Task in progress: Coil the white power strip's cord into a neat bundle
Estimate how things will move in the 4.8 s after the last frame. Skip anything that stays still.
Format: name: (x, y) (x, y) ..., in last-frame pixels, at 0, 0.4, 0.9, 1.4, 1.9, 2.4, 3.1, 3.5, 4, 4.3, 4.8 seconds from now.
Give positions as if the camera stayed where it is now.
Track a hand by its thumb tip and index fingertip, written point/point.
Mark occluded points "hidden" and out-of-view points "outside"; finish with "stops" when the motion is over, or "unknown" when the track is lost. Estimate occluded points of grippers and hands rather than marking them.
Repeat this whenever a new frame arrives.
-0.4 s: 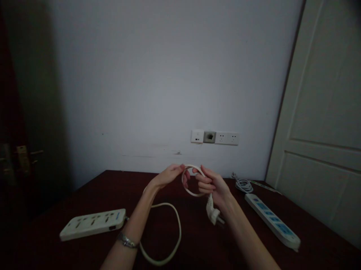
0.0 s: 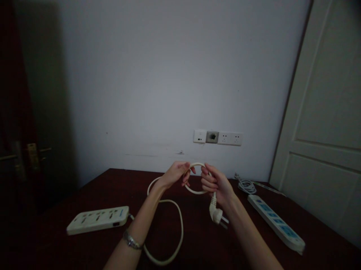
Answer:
left hand: (190, 162)/(195, 174) (191, 161)/(191, 173) (190, 162)/(188, 173) (188, 164)/(191, 176) (184, 178)/(184, 181) (194, 211)/(197, 208) (192, 193)/(190, 187) (193, 193)/(194, 174) (196, 182)/(195, 180) (193, 182)/(196, 168) (189, 171)/(190, 170)
right hand: (205, 165)/(206, 174) (201, 167)/(199, 174) (198, 167)/(201, 178) (217, 159)/(221, 171) (224, 164)/(229, 170) (210, 162)/(210, 168) (195, 178)/(196, 188) (197, 177)/(197, 191) (200, 174)/(201, 182) (197, 171)/(200, 179) (204, 177)/(203, 182)

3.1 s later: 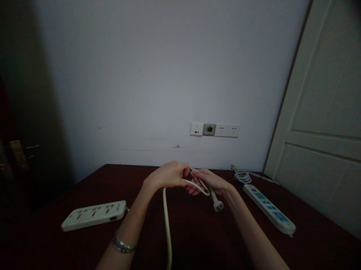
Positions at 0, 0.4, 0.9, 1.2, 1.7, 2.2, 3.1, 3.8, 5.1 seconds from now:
left hand: (188, 185)/(186, 179) (189, 185)/(190, 166) (192, 175)/(191, 173) (189, 174)/(192, 160) (185, 164)/(185, 163) (194, 164)/(196, 164) (192, 157)/(195, 157) (185, 152)/(192, 154) (190, 155)/(192, 164)
right hand: (191, 170)/(192, 180) (192, 169)/(192, 183) (195, 166)/(197, 174) (193, 163)/(196, 171) (200, 169)/(199, 174) (207, 152)/(210, 169) (206, 155)/(206, 163) (203, 162)/(198, 161) (202, 155)/(203, 165)

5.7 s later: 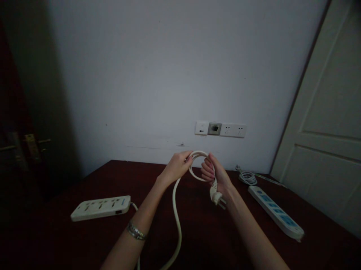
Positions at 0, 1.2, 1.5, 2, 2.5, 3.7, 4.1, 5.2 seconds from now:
left hand: (195, 159)/(199, 157) (199, 157)/(200, 151) (197, 158)/(199, 151) (191, 158)/(191, 171) (186, 158)/(190, 157) (207, 200)/(215, 202) (203, 176)/(197, 171) (191, 171)/(196, 165)
right hand: (209, 153)/(212, 168) (208, 157)/(212, 165) (208, 154)/(206, 162) (227, 146)/(227, 155) (238, 150)/(242, 156) (198, 173)/(195, 174) (195, 175)/(194, 184) (205, 168)/(201, 166)

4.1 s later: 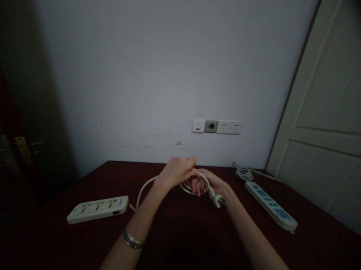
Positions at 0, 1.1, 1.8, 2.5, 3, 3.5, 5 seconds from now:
white power strip with cord and plug: (99, 209) (99, 209) (99, 209) (103, 209) (102, 210) (104, 211) (149, 226)
left hand: (198, 174)/(193, 169) (188, 170)/(193, 163) (185, 166)/(189, 165) (192, 168)/(184, 170) (170, 160)/(171, 161) (111, 221)/(124, 197) (153, 241)/(165, 216)
right hand: (191, 173)/(190, 182) (201, 166)/(197, 164) (197, 162)/(195, 165) (194, 159)/(199, 171) (197, 158)/(202, 170) (197, 160)/(203, 169) (212, 155)/(204, 150)

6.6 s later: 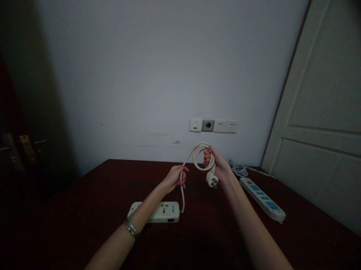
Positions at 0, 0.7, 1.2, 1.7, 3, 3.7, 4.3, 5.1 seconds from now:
white power strip with cord and plug: (155, 211) (165, 204) (163, 202) (158, 198) (166, 180) (160, 195) (163, 192) (157, 211)
left hand: (185, 165)/(187, 171) (188, 193)/(192, 187) (187, 194)/(187, 193) (187, 190)/(176, 188) (167, 183)/(174, 162) (173, 170)/(178, 167) (176, 171)/(180, 145) (179, 151)/(178, 167)
right hand: (208, 147)/(210, 152) (191, 155)/(191, 159) (181, 177)/(185, 178) (177, 180)/(180, 187) (186, 165)/(193, 172) (191, 157)/(189, 161) (193, 150)/(191, 156) (184, 156)/(186, 163)

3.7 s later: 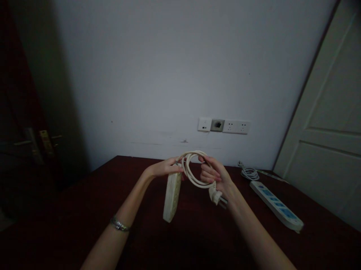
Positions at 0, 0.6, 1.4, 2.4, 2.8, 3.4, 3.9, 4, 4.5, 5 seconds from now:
white power strip with cord and plug: (173, 194) (177, 192) (172, 212) (173, 210) (169, 207) (168, 208) (166, 195) (167, 193) (168, 194) (173, 210)
left hand: (185, 170)/(190, 167) (189, 171)/(192, 144) (194, 151)/(191, 168) (193, 151)/(187, 164) (187, 148)/(177, 161) (185, 148)/(173, 161) (185, 146)/(177, 156) (186, 146)/(180, 156) (187, 147)/(182, 157) (189, 147)/(181, 159)
right hand: (204, 158)/(202, 162) (209, 151)/(206, 157) (199, 157)/(201, 164) (201, 151)/(193, 161) (226, 141)/(203, 146) (210, 157)/(199, 161) (217, 162)/(207, 158) (219, 160)/(209, 156) (201, 175)/(197, 166) (199, 177)/(193, 162)

